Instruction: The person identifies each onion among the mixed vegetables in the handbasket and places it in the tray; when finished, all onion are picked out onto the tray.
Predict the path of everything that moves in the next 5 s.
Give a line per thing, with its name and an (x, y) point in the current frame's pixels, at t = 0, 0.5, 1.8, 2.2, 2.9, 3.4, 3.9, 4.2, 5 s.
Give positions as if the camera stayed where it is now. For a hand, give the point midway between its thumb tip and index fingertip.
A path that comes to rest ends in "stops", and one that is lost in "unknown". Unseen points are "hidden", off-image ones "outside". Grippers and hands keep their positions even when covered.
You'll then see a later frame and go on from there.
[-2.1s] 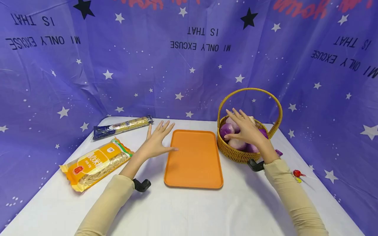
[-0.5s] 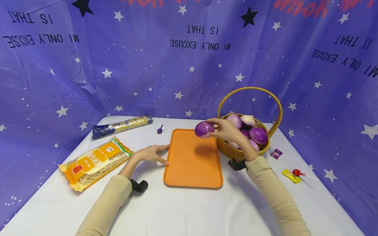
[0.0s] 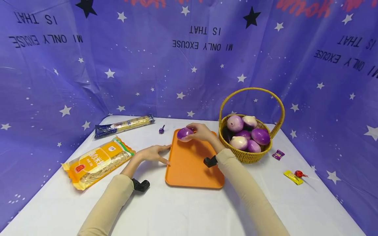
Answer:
pale lilac onion: (235, 123) (235, 123) (234, 123) (235, 123) (235, 123) (230, 120) (208, 126) (202, 130) (198, 132)
right hand: (185, 133) (182, 129) (226, 124) (231, 121) (234, 120) (232, 118) (210, 125) (202, 128) (199, 130)

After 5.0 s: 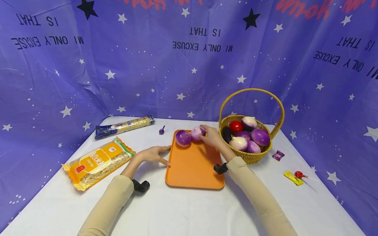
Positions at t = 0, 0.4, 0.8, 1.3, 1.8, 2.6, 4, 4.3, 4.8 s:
white-topped onion: (239, 144) (239, 144) (238, 143) (238, 142) (238, 142) (226, 131) (189, 144) stops
right hand: (199, 131) (203, 133) (221, 136) (240, 141) (237, 144) (226, 131) (188, 144) (190, 143) (210, 142)

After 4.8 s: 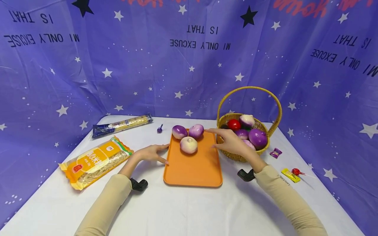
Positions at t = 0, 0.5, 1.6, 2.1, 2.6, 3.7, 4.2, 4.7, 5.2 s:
deep purple onion: (258, 138) (258, 138) (257, 137) (245, 128) (218, 134) (202, 141) stops
right hand: (208, 140) (241, 139) (253, 137) (243, 129) (216, 135) (199, 139) (221, 131) (237, 122) (244, 119)

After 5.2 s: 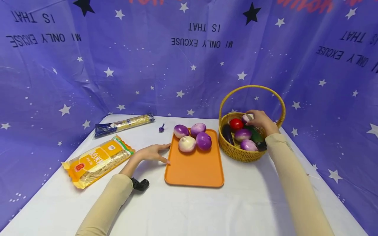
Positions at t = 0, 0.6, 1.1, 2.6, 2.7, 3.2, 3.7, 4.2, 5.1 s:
white and purple onion: (248, 119) (248, 119) (247, 116) (186, 158) stops
light purple onion: (249, 146) (249, 146) (249, 146) (249, 146) (249, 146) (249, 146) (249, 146) (248, 145) (241, 137)
right hand: (246, 119) (247, 119) (247, 116) (185, 161) (185, 162) (197, 150) (235, 136) (246, 142) (240, 135)

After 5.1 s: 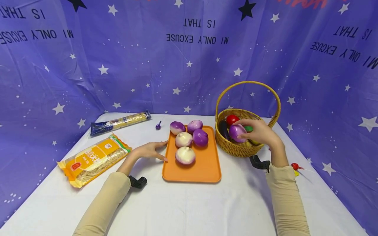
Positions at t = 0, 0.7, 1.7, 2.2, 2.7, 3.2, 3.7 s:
light purple onion: (237, 133) (207, 148) (201, 151) stops
right hand: (236, 131) (203, 148) (209, 139) (229, 133) (234, 133) (236, 129) unknown

